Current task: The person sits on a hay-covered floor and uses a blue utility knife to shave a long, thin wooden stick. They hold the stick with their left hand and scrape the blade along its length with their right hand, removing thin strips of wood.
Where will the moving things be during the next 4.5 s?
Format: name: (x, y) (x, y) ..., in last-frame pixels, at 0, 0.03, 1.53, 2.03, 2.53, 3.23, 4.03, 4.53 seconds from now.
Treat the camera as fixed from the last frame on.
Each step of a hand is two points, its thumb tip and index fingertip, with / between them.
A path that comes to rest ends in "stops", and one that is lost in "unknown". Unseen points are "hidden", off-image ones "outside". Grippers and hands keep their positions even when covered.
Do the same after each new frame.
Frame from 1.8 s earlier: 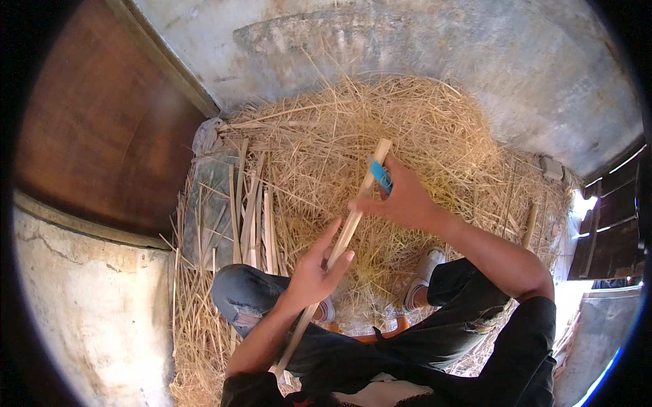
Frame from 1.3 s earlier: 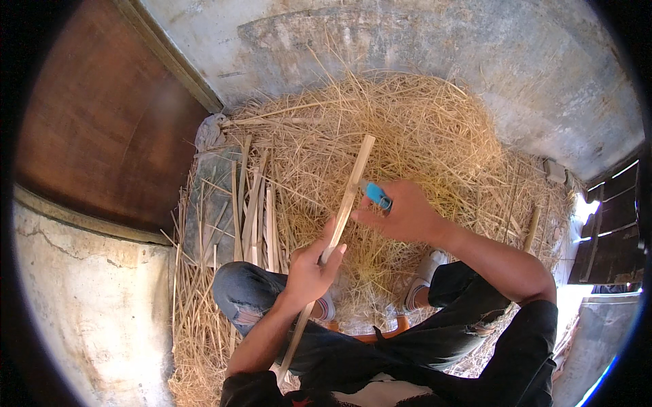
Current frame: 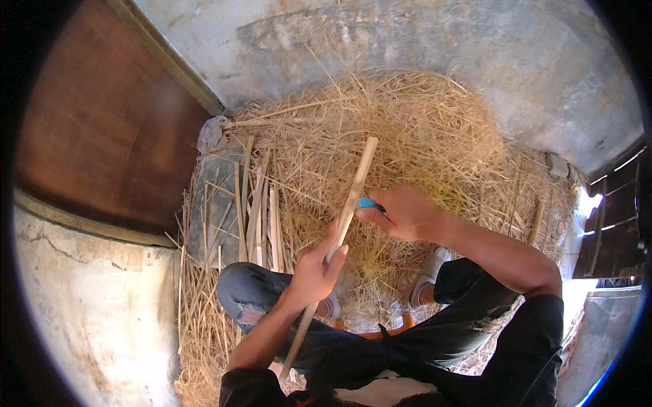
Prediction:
long thin wooden stick: (332, 249) (332, 250) (337, 251) (338, 254) (337, 248) (333, 248) (339, 265) (331, 248)
blue utility knife: (375, 206) (375, 206) (430, 143) (404, 150) (372, 215) (401, 175) (440, 111) (368, 205)
left hand: (343, 251)/(335, 222) (343, 252)/(335, 222) (343, 260)/(343, 230) (341, 264)/(343, 238) (341, 259)/(340, 231) (338, 258)/(334, 228) (339, 269)/(338, 240) (331, 254)/(340, 230)
right hand: (360, 219)/(376, 213) (362, 215)/(378, 209) (403, 142)/(411, 152) (387, 168)/(400, 172) (363, 218)/(377, 210) (387, 180)/(402, 182) (420, 106)/(428, 117) (359, 215)/(371, 205)

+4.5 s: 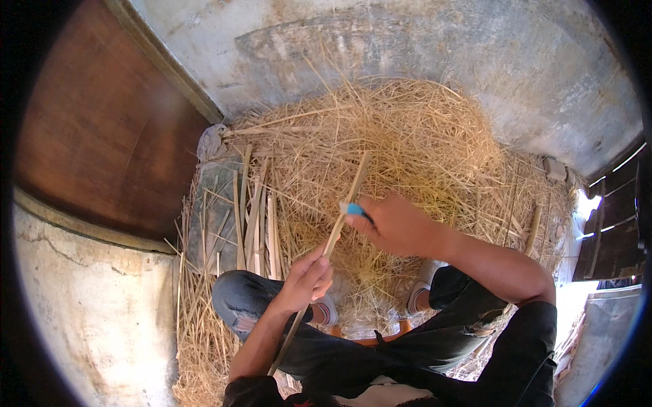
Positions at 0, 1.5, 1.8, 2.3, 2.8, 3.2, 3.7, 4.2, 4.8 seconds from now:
long thin wooden stick: (326, 254) (325, 261) (324, 255) (322, 257) (322, 256) (322, 255) (324, 259) (327, 260) (332, 269)
blue utility knife: (362, 213) (378, 174) (366, 195) (370, 184) (404, 147) (368, 194) (357, 227) (374, 193) (445, 110)
left hand: (326, 260)/(335, 237) (329, 266)/(327, 239) (329, 264)/(329, 236) (328, 266)/(327, 238) (328, 265)/(328, 238) (328, 262)/(329, 236) (327, 262)/(329, 238) (334, 264)/(331, 237) (336, 278)/(336, 251)
right hand: (352, 222)/(365, 212) (362, 188)/(376, 186) (352, 202)/(367, 207) (359, 191)/(375, 189) (392, 147)/(403, 157) (354, 204)/(369, 210) (350, 219)/(363, 214) (361, 205)/(373, 203) (432, 114)/(439, 128)

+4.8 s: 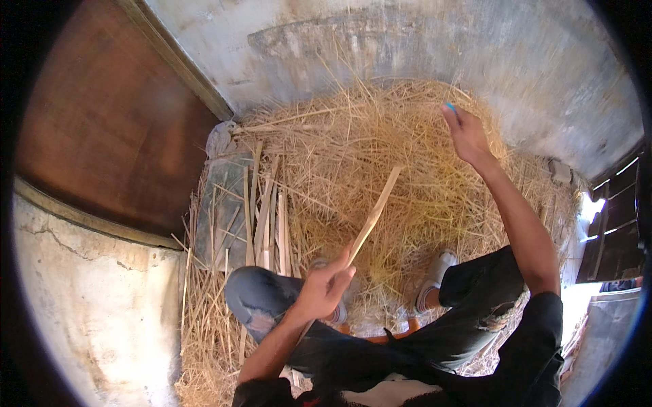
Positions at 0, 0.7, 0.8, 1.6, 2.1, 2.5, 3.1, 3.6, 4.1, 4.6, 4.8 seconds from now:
blue utility knife: (454, 112) (420, 156) (431, 149) (422, 156) (398, 181) (408, 164) (410, 161) (380, 204) (386, 190) (401, 186) (402, 180)
right hand: (442, 115)/(448, 129) (400, 159)/(406, 163) (411, 149)/(416, 156) (406, 162)/(410, 167) (388, 187)/(401, 190) (401, 166)/(411, 176) (403, 163)/(411, 172) (372, 208)/(385, 207) (383, 184)/(395, 192) (397, 186)/(402, 179) (394, 184)/(400, 187)

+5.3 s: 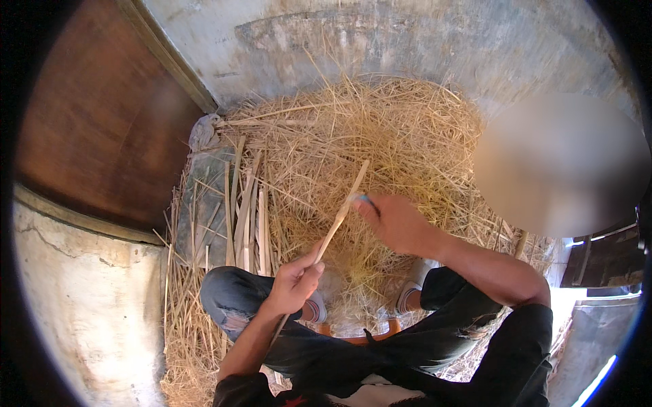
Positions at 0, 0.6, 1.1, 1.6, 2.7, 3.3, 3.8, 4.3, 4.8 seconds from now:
blue utility knife: (369, 201) (363, 209) (350, 224) (353, 220) (358, 214) (391, 178) (352, 235) (399, 150) (371, 191)
right hand: (362, 199)/(374, 205) (357, 203)/(368, 212) (345, 215)/(357, 219) (346, 215)/(359, 220) (350, 209)/(359, 211) (385, 171)/(379, 181) (343, 246)/(356, 234) (383, 160)/(395, 166) (361, 200)/(373, 196)

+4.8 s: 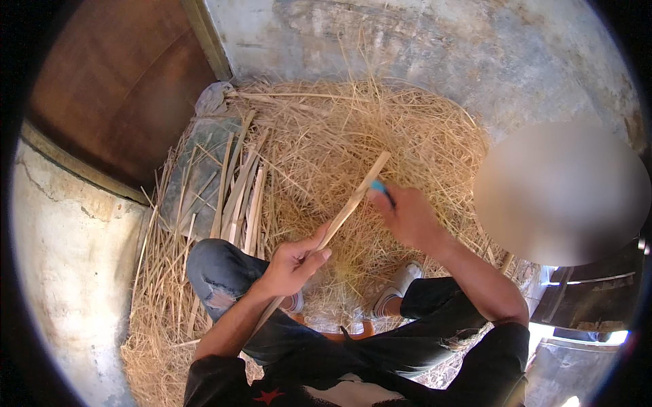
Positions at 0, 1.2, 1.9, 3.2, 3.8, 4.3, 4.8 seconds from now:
blue utility knife: (384, 191) (431, 175) (380, 212) (379, 202) (384, 198) (462, 149) (418, 189)
right hand: (374, 197)/(384, 197) (410, 176)/(421, 176) (370, 217)/(370, 200) (375, 197)/(389, 203) (377, 194)/(389, 203) (456, 147)/(453, 159) (409, 184)/(411, 189)

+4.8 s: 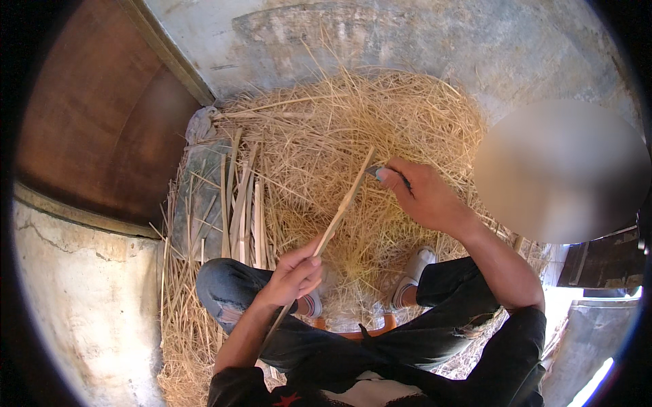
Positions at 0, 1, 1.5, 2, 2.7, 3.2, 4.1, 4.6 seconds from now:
long thin wooden stick: (320, 247) (312, 248) (311, 245) (309, 247) (313, 249) (307, 246) (308, 245) (340, 242)
blue utility knife: (397, 177) (348, 217) (347, 208) (349, 196) (334, 238) (337, 259) (344, 217) (392, 172)
left hand: (319, 261)/(329, 232) (314, 260)/(319, 229) (315, 259)/(317, 226) (325, 267)/(318, 223) (327, 265)/(322, 223) (276, 243)/(316, 223) (314, 242)/(317, 217) (333, 267)/(341, 236)
right hand: (386, 174)/(392, 178) (336, 220)/(355, 221) (334, 214)/(348, 212) (335, 199)/(350, 204) (324, 241)/(338, 241) (325, 274)/(331, 268) (321, 230)/(330, 227) (371, 156)/(376, 174)

